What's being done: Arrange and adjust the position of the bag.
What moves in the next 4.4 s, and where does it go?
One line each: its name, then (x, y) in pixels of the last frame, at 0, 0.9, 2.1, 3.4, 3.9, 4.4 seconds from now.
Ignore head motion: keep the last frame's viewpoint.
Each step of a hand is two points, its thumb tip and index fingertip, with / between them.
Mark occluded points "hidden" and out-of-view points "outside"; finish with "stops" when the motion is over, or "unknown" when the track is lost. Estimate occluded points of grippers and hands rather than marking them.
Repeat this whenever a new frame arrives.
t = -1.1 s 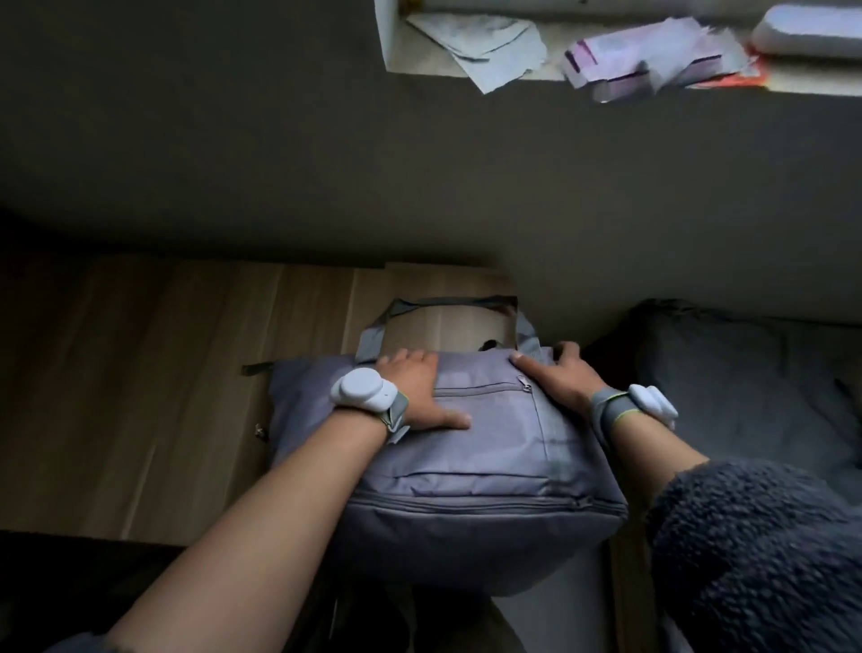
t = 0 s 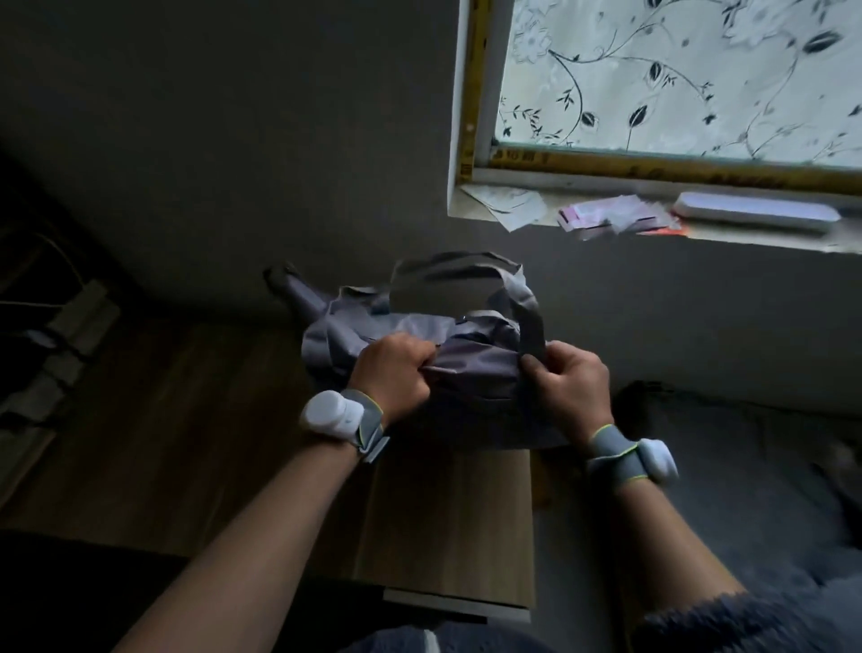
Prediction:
gray-purple duffel bag: (438, 364) (426, 480) (441, 493) (408, 472) (446, 456) (452, 420)
left hand: (413, 374)/(425, 370) (429, 541)/(427, 492) (415, 519)/(403, 497) (303, 436)/(321, 419) (314, 406)/(318, 391) (285, 336)/(292, 325)
right hand: (524, 360)/(528, 365) (496, 544)/(482, 468) (546, 491)/(547, 497) (561, 498)/(561, 475) (625, 419)/(617, 406) (660, 374)/(656, 371)

